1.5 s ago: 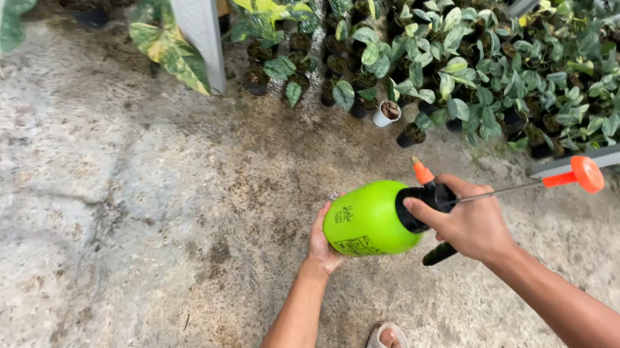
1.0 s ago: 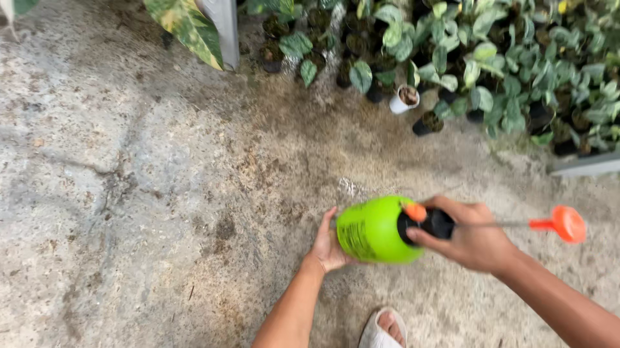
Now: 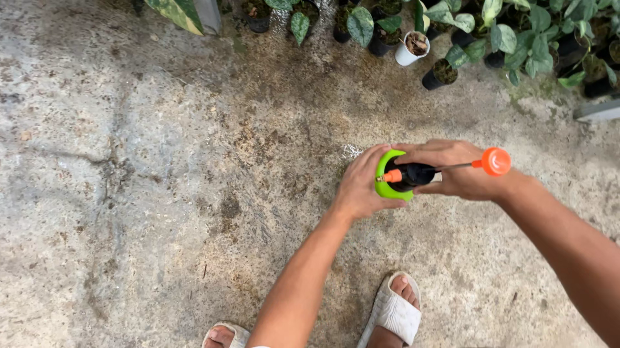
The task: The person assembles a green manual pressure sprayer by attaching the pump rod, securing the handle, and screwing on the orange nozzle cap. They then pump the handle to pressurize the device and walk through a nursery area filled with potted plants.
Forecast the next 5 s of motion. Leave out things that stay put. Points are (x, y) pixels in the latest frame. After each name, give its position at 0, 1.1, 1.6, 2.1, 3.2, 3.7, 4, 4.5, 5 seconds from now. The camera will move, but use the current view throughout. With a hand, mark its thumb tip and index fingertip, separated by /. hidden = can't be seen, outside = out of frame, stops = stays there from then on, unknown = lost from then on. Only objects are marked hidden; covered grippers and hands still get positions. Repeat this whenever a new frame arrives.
green sprayer bottle: (389, 176) (391, 174) (381, 176) (377, 176) (445, 169) stops
black and orange sprayer pump head: (412, 174) (410, 166) (412, 164) (407, 166) (435, 153) (420, 155) (420, 162) (421, 164) (415, 164)
left hand: (405, 211)/(387, 144) (399, 209)/(387, 140) (426, 186)/(397, 151) (419, 186)/(401, 153) (392, 140)/(379, 112) (414, 191)/(401, 190) (428, 201)/(416, 197) (428, 196)/(425, 190) (438, 202)/(425, 181)
right hand: (413, 193)/(395, 158) (457, 164)/(454, 151) (457, 159)/(452, 141) (447, 162)/(444, 146) (499, 136)/(492, 125) (460, 145)/(457, 127) (446, 164)/(443, 146) (486, 156)/(483, 138) (456, 168)/(454, 144)

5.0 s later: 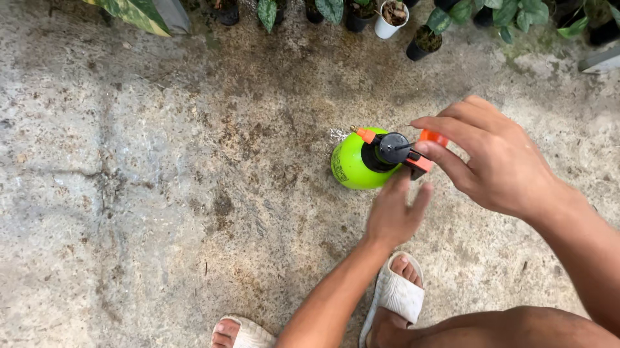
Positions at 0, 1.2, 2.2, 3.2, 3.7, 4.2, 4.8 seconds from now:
black and orange sprayer pump head: (390, 150) (391, 147) (398, 155) (391, 153) (387, 158) (388, 149) (386, 163)
left hand: (424, 185)/(412, 165) (359, 122)/(358, 117) (371, 131)/(374, 133) (361, 147)/(367, 129) (352, 192)/(348, 160) (336, 190)/(326, 153) (303, 165)/(309, 147)
right hand: (421, 150)/(419, 126) (402, 150)/(398, 129) (417, 152)/(415, 131) (396, 186)/(394, 191) (417, 97)/(409, 119) (356, 223)/(361, 181) (375, 127)/(369, 125)

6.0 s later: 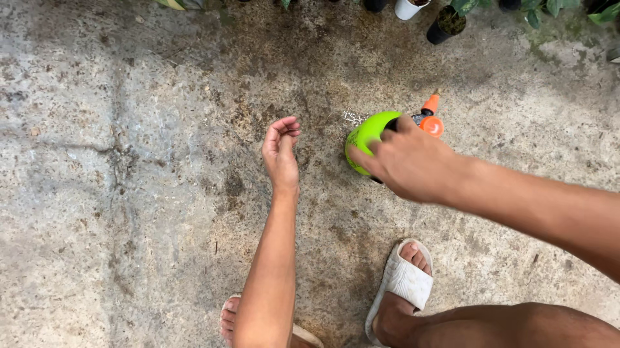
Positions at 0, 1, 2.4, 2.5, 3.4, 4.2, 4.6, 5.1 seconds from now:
black and orange sprayer pump head: (415, 129) (412, 129) (575, 78) (560, 52) (502, 95) (575, 64) (590, 75) (524, 96)
left hand: (290, 132)/(293, 119) (289, 135)/(293, 123) (457, 146)/(455, 119) (446, 135)/(439, 107) (464, 145)/(454, 120) (440, 116)/(430, 113) (495, 93)/(467, 65) outside
right hand: (392, 167)/(357, 148) (389, 111)/(380, 98) (591, 144)/(586, 143) (587, 140)/(613, 103) (552, 107)/(529, 122) outside/(575, 128) outside/(616, 138) (601, 66)/(567, 130)

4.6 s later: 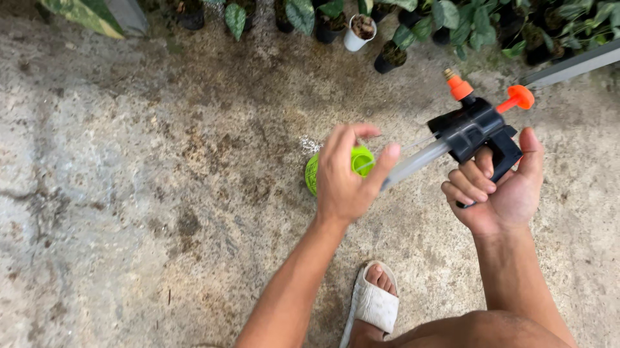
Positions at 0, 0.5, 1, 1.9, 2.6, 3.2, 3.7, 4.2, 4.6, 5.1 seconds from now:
black and orange sprayer pump head: (469, 129) (431, 144) (431, 152) (418, 152) (454, 128) (433, 129) (453, 125) (426, 129) (396, 133) (371, 142)
left hand: (400, 148)/(378, 125) (511, 74)/(479, 75) (486, 53)/(455, 75) (459, 63)/(427, 82) (379, 157)/(386, 147) (395, 202)/(392, 188) (371, 179)/(371, 164) (352, 168)/(349, 161) (345, 160)/(346, 153) (348, 159)/(346, 152)
right hand: (535, 131)/(497, 176) (470, 124)/(460, 173) (457, 130)/(450, 183) (449, 133)/(444, 184) (481, 131)/(466, 144) (465, 133)/(447, 143) (500, 123)/(480, 150) (507, 134)/(476, 154) (452, 142)/(439, 138) (415, 150)/(408, 159)

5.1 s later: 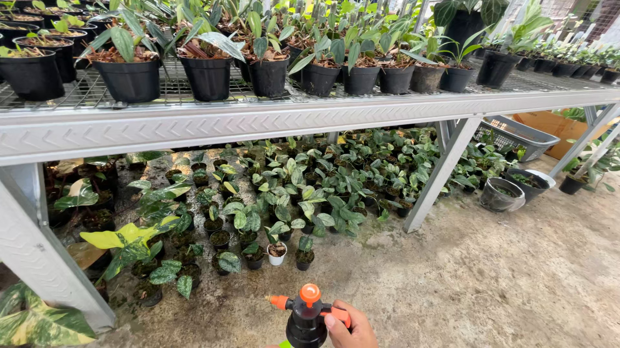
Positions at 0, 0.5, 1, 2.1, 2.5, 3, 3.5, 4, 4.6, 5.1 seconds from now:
black and orange sprayer pump head: (307, 321) (311, 314) (321, 320) outside outside outside outside outside outside outside
left hand: (298, 345)/(293, 339) outside/(288, 344) outside outside outside outside outside outside (154, 330)/(163, 329) (219, 334)/(226, 333)
right hand: (330, 315)/(332, 324) (339, 301)/(336, 317) (346, 319)/(338, 334) outside outside outside outside outside outside/(324, 341) (314, 316)/(303, 310)

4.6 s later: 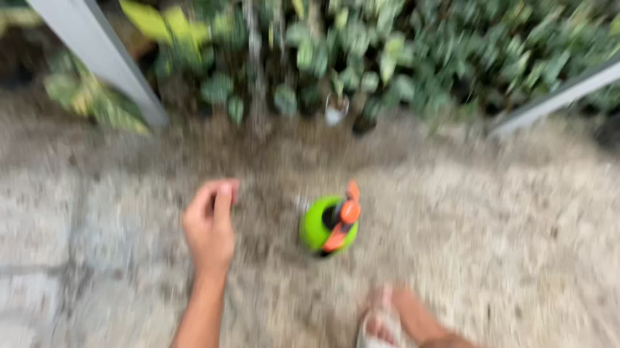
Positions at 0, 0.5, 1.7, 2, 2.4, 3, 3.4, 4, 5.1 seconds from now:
green sprayer bottle: (326, 225) (326, 225) (326, 225) (326, 225) (326, 225) (326, 225) (326, 225) (326, 281) (325, 273)
black and orange sprayer pump head: (341, 217) (347, 247) (349, 249) (345, 249) (337, 264) (328, 263) (330, 260) (336, 268) (345, 262)
left hand: (225, 191)/(234, 191) (284, 210)/(290, 210) (315, 238)/(310, 243) (310, 239)/(307, 232) (317, 257)/(318, 260) (310, 274)/(302, 256) (275, 240)/(270, 233) (315, 295)/(313, 258) (350, 304)/(319, 254)
right hand: (394, 274)/(387, 255) (380, 226)/(368, 215) (381, 229)/(364, 226) (366, 298)/(356, 280) (356, 241)/(343, 234) (374, 281)/(364, 285) (376, 236)/(367, 226) (305, 238)/(302, 257) (373, 266)/(368, 262)

